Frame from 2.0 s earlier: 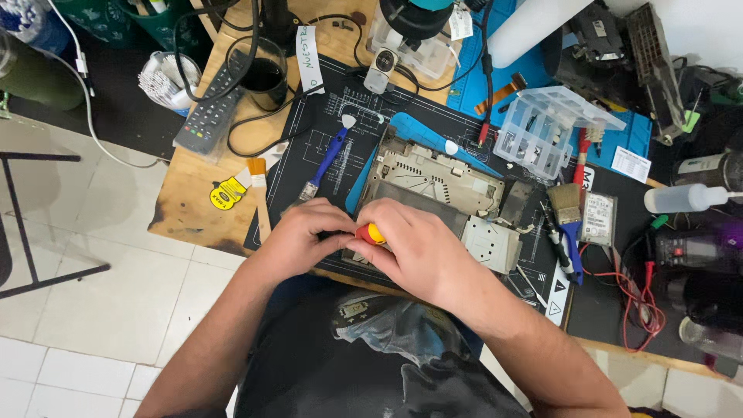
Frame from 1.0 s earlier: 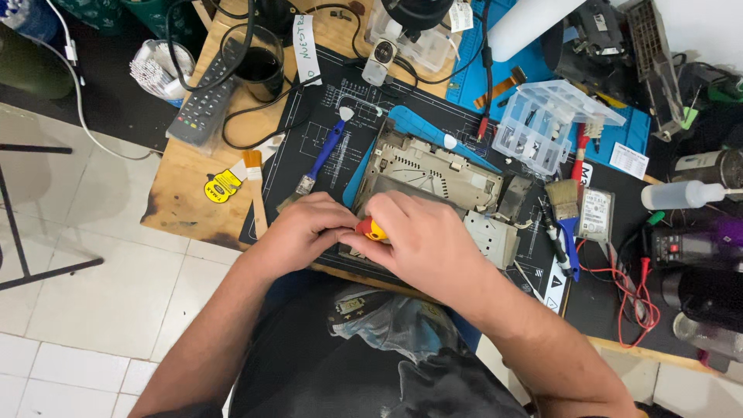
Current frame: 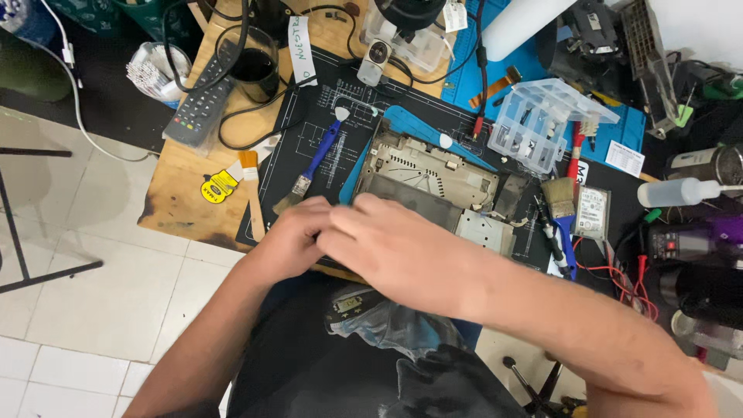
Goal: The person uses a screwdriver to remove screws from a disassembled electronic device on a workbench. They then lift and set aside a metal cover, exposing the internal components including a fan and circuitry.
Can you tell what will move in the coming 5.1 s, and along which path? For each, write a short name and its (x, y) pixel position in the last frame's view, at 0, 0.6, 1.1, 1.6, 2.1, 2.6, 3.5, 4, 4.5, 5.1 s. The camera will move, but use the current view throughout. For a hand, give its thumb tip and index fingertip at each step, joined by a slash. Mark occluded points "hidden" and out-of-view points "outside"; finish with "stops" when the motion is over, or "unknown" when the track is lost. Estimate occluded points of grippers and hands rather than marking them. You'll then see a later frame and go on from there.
red and yellow screwdriver: hidden hidden (347, 222) (362, 222) (473, 206) (565, 275) (572, 281) (466, 162) (419, 111) (419, 118)
left hand: (336, 231)/(338, 243) (348, 228)/(342, 234) (357, 237)/(325, 237) (328, 231)/(325, 219) (369, 221)/(372, 218) (526, 127)/(513, 139) (529, 150)/(516, 145) (392, 162)/(404, 142) (389, 137)/(395, 130) (391, 138)/(395, 131)
right hand: (354, 248)/(343, 259) (352, 243)/(335, 247) (326, 253)/(344, 235) (361, 223)/(346, 205) (477, 202)/(497, 175) (583, 273)/(605, 266) (591, 280)/(607, 275) (451, 164)/(467, 144) (398, 119)/(411, 100) (399, 124)/(409, 104)

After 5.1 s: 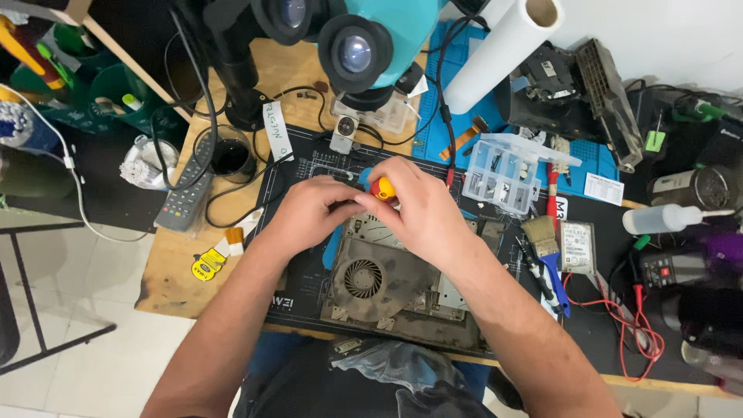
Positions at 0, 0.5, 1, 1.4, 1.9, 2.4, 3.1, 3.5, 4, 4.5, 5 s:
red and yellow screwdriver: (382, 189) (402, 175) (404, 175) (405, 174) (405, 175) (389, 180) (382, 190) hidden hidden hidden (425, 174)
left hand: (363, 204)/(366, 196) (384, 191)/(388, 185) (384, 193)/(387, 190) (384, 192)/(388, 190) (385, 193)/(388, 191) (382, 196)/(381, 200) (387, 196)/(374, 200) (386, 186)/(369, 196) (388, 193)/(385, 185) (386, 190)/(375, 189) (384, 196)/(384, 189)
right hand: (364, 196)/(371, 178) (384, 183)/(394, 167) (386, 181)/(396, 168) (386, 180)/(397, 168) (386, 179)/(397, 167) (389, 199)/(387, 205) (380, 198)/(373, 185) (377, 188)/(379, 172) (383, 190)/(367, 167) (375, 176)/(382, 168) (433, 166)/(433, 150)

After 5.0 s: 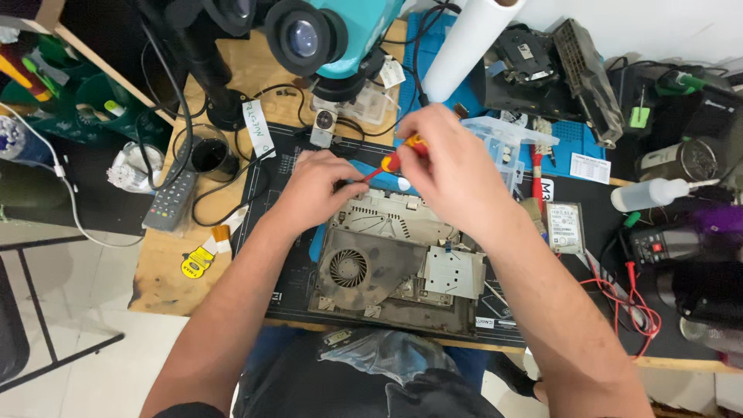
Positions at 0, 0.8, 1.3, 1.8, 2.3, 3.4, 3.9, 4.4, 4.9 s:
red and yellow screwdriver: (396, 159) (575, 251) (568, 245) (498, 224) (454, 177) (500, 199) (440, 172) (451, 178) (509, 235)
left hand: (365, 186)/(365, 180) (510, 173)/(488, 176) (483, 172)/(479, 163) (439, 196)/(440, 186) (422, 195)/(426, 193) (466, 215)/(466, 217) (410, 185)/(408, 187) (383, 190)/(388, 180) (351, 214)/(358, 201)
right hand: (404, 150)/(401, 135) (607, 248)/(612, 244) (596, 243)/(603, 238) (514, 216)/(521, 204) (436, 172)/(449, 163) (483, 197)/(499, 186) (420, 175)/(432, 161) (431, 181)/(443, 165) (495, 230)/(510, 225)

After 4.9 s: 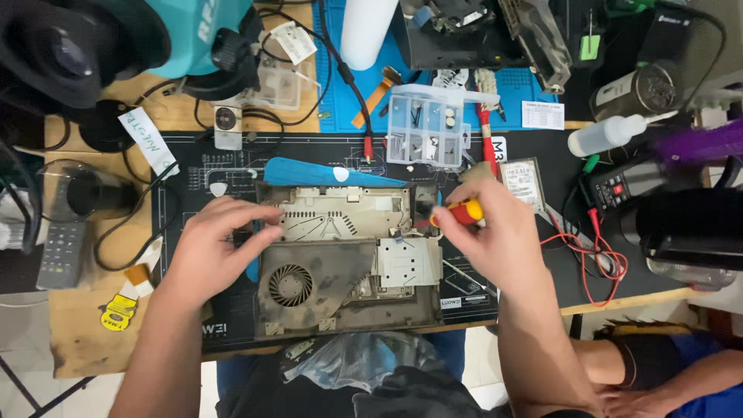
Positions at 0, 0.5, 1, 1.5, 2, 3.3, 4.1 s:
red and yellow screwdriver: (455, 215) (444, 218) (443, 221) (443, 224) hidden hidden (415, 224)
left hand: (276, 224)/(282, 206) (290, 218)/(295, 203) (288, 221)/(293, 206) (286, 221)/(292, 206) (409, 236)/(416, 219) (420, 232)/(394, 223) (417, 218)/(405, 216)
right hand: (440, 211)/(455, 203) (433, 214)/(442, 206) (430, 216)/(441, 209) (428, 219)/(439, 210) (441, 251)/(430, 243) (442, 239)/(404, 236) (403, 235)/(424, 213)

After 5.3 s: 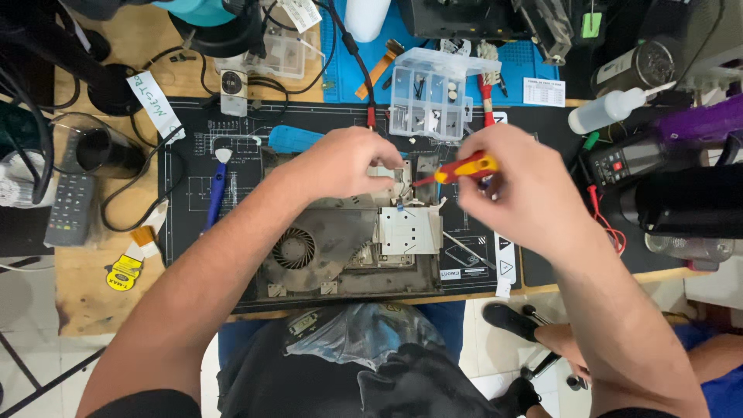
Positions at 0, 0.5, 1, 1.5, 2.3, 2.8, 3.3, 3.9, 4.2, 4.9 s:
red and yellow screwdriver: (460, 170) (483, 164) (458, 175) (508, 160) (549, 247) (467, 249) (467, 239) (458, 238) (458, 243) (460, 274)
left hand: (392, 183)/(399, 170) (401, 187)/(404, 178) (389, 189)/(392, 178) (416, 176)/(411, 184) (365, 168)/(360, 152) (260, 254)/(251, 223) (309, 306)/(264, 227) (349, 293)/(304, 194) (346, 275)/(307, 198) (349, 268)/(310, 204)
right hand: (467, 182)/(465, 161) (491, 172)/(497, 150) (455, 184)/(460, 160) (521, 167)/(527, 144) (558, 205)/(572, 212) (435, 251)/(451, 224) (442, 231)/(449, 233) (439, 230)/(441, 236) (438, 235)/(440, 242) (424, 287)/(445, 242)

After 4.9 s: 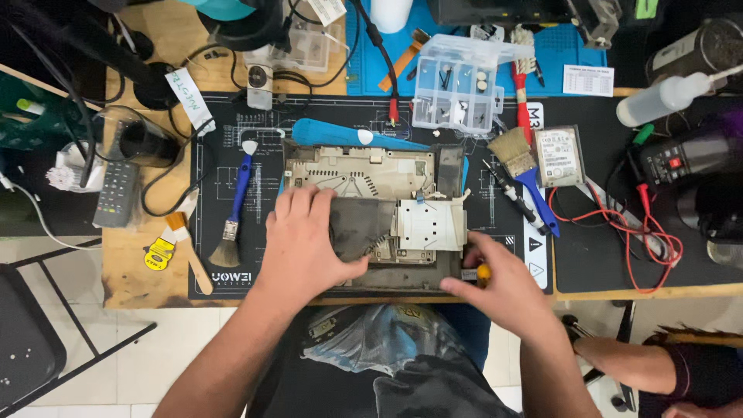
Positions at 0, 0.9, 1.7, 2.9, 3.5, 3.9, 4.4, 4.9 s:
red and yellow screwdriver: (483, 273) (477, 284) (525, 337) (610, 266) (626, 128) (632, 80) (625, 63) (647, 103)
metal-shielded board assembly with fan: (368, 215) (311, 216) (219, 225) (393, 216) stops
dusty dark casing cover: (374, 221) (367, 221) (429, 222) (636, 89) outside outside outside outside
left hand: (367, 260)/(331, 195) (296, 282)/(254, 194) (214, 298)/(136, 219) (390, 262)/(363, 198) (343, 235)/(324, 184) (343, 229)/(331, 188) (332, 225)/(323, 193) (311, 210)/(308, 192)
right hand: (443, 284)/(470, 239) (439, 287)/(462, 260) (519, 288)/(524, 276) (667, 208)/(664, 216) (667, 48)/(672, 66) (652, 3)/(650, 7) outside outside

